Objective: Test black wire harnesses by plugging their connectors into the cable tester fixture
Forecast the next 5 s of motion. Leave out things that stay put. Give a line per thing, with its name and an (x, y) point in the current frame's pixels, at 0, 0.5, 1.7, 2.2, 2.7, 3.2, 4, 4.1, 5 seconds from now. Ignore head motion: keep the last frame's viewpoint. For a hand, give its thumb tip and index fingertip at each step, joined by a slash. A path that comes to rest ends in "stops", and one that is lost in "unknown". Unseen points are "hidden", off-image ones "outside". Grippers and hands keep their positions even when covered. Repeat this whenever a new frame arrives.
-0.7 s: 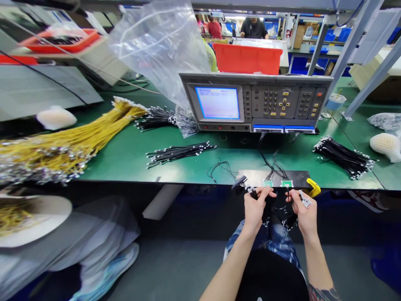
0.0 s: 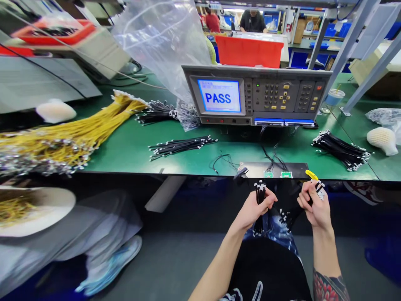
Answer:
small bunch of black wires with white connectors: (260, 203) (257, 200) (256, 207) (267, 215) (249, 205) (258, 206) (249, 202) (254, 202) (257, 189)
thick bunch of black wires with white connectors: (301, 206) (299, 275) hidden (291, 212) (297, 205) (292, 201) (289, 198) (288, 199) (298, 207)
left hand: (278, 195)/(275, 202) (278, 194)/(273, 202) (278, 202)/(271, 211) (284, 208)/(288, 224) (268, 192)/(269, 199) (273, 203)/(271, 207) (264, 196)/(264, 198) (268, 193)/(269, 199) (270, 178)/(272, 187)
right hand: (306, 183)/(303, 192) outside unknown

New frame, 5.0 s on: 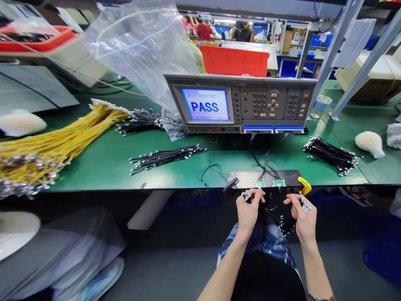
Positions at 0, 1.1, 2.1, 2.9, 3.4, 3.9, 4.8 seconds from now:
small bunch of black wires with white connectors: (249, 201) (250, 206) (268, 222) (251, 213) (254, 206) (252, 201) (250, 222)
thick bunch of black wires with white connectors: (293, 217) (282, 216) (289, 213) (283, 208) (282, 206) (293, 214) (290, 220)
left hand: (262, 188)/(265, 197) (269, 198)/(267, 206) (284, 218)/(283, 223) (263, 197)/(268, 199) (268, 192)/(270, 199) (264, 186)/(267, 195) (271, 211)/(266, 218)
right hand: (292, 195)/(288, 196) (278, 192)/(276, 201) (284, 195)/(282, 196) (279, 186)/(279, 191) (279, 185)/(278, 190) (292, 193)/(288, 195) (295, 197)/(293, 206)

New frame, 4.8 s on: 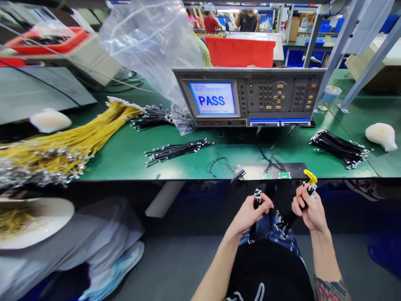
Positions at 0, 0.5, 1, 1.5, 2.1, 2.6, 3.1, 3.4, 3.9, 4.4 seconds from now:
small bunch of black wires with white connectors: (256, 211) (265, 217) (265, 219) (262, 219) (250, 211) (257, 198) (256, 190) (255, 190) (255, 190) (256, 205)
thick bunch of black wires with white connectors: (294, 210) (288, 211) (287, 209) (296, 202) (288, 199) (286, 198) (286, 198) (286, 198) (288, 201) (293, 205)
left hand: (276, 201)/(271, 208) (284, 209)/(280, 225) (282, 208)/(278, 228) (277, 203)/(281, 217) (265, 203)/(266, 199) (270, 184)/(274, 191) (272, 179)/(273, 187) (271, 178)/(272, 186) (272, 177)/(272, 185) (277, 196)/(273, 203)
right hand: (299, 188)/(297, 197) (272, 200)/(271, 204) (276, 197)/(275, 202) (288, 193)/(284, 196) (284, 179)/(282, 187) (284, 177)/(281, 186) (283, 178)/(280, 185) (283, 179)/(280, 185) (286, 178)/(279, 184) (297, 184)/(294, 196)

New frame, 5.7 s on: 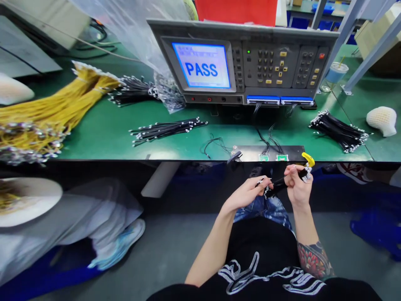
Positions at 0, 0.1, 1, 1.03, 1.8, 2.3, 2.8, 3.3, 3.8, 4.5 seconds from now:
small bunch of black wires with white connectors: (260, 187) (259, 185) (240, 181) (241, 181) (252, 174) (252, 172) (246, 181) (246, 183) (254, 189) (263, 196)
thick bunch of black wires with white connectors: (286, 181) (288, 180) (284, 179) (284, 179) (282, 182) (283, 183) (288, 185) (271, 202) (290, 198) (284, 183)
left hand: (272, 178)/(273, 190) (270, 178)/(271, 189) (254, 168)/(255, 167) (255, 168)/(256, 168) (266, 160)/(268, 167) (266, 159)/(267, 168) (254, 161)/(261, 168) (248, 158)/(251, 168) unknown
right hand: (292, 166)/(289, 167) (295, 164)/(292, 164) (282, 160)/(276, 166) (282, 159)/(276, 166) (281, 159)/(276, 164) (283, 161)/(276, 165) (293, 167)/(289, 178) (259, 201)/(266, 208) (278, 189)/(278, 195) (280, 165)/(274, 169)

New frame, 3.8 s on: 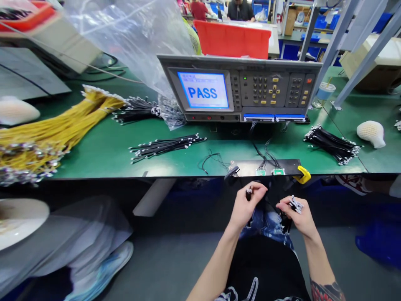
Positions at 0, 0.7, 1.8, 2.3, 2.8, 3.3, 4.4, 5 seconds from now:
small bunch of black wires with white connectors: (252, 205) (262, 213) (231, 203) (249, 190) (250, 189) (247, 191) (254, 215) (249, 204)
thick bunch of black wires with white connectors: (289, 214) (283, 198) (287, 202) (292, 206) (292, 207) (285, 201) (283, 204) (285, 197)
right hand: (277, 205)/(277, 211) (278, 180)/(272, 183) (285, 178)/(279, 182) (290, 185)/(284, 189) (289, 186)/(284, 190) (281, 177)/(276, 182) (276, 191)/(273, 193) (286, 179)/(280, 181)

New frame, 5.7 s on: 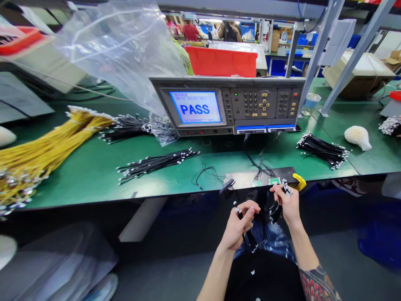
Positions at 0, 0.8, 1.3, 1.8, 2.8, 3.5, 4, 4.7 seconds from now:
small bunch of black wires with white connectors: (244, 225) (247, 201) (248, 201) (244, 203) (254, 230) (247, 228) (255, 228) (247, 208)
thick bunch of black wires with white connectors: (279, 203) (282, 206) (290, 209) (285, 212) (276, 222) (280, 204) (279, 204) (276, 205)
left hand: (256, 207)/(258, 214) (261, 187)/(264, 194) (261, 186)/(264, 193) (260, 188)/(261, 196) (275, 217)/(273, 197) (261, 210)/(262, 208) (267, 205)/(272, 211) (262, 189)/(265, 196)
right hand: (273, 184)/(269, 191) (280, 185)/(275, 189) (287, 189)/(282, 193) (279, 189)/(274, 193) (264, 206)/(265, 210) (274, 185)/(273, 192) stops

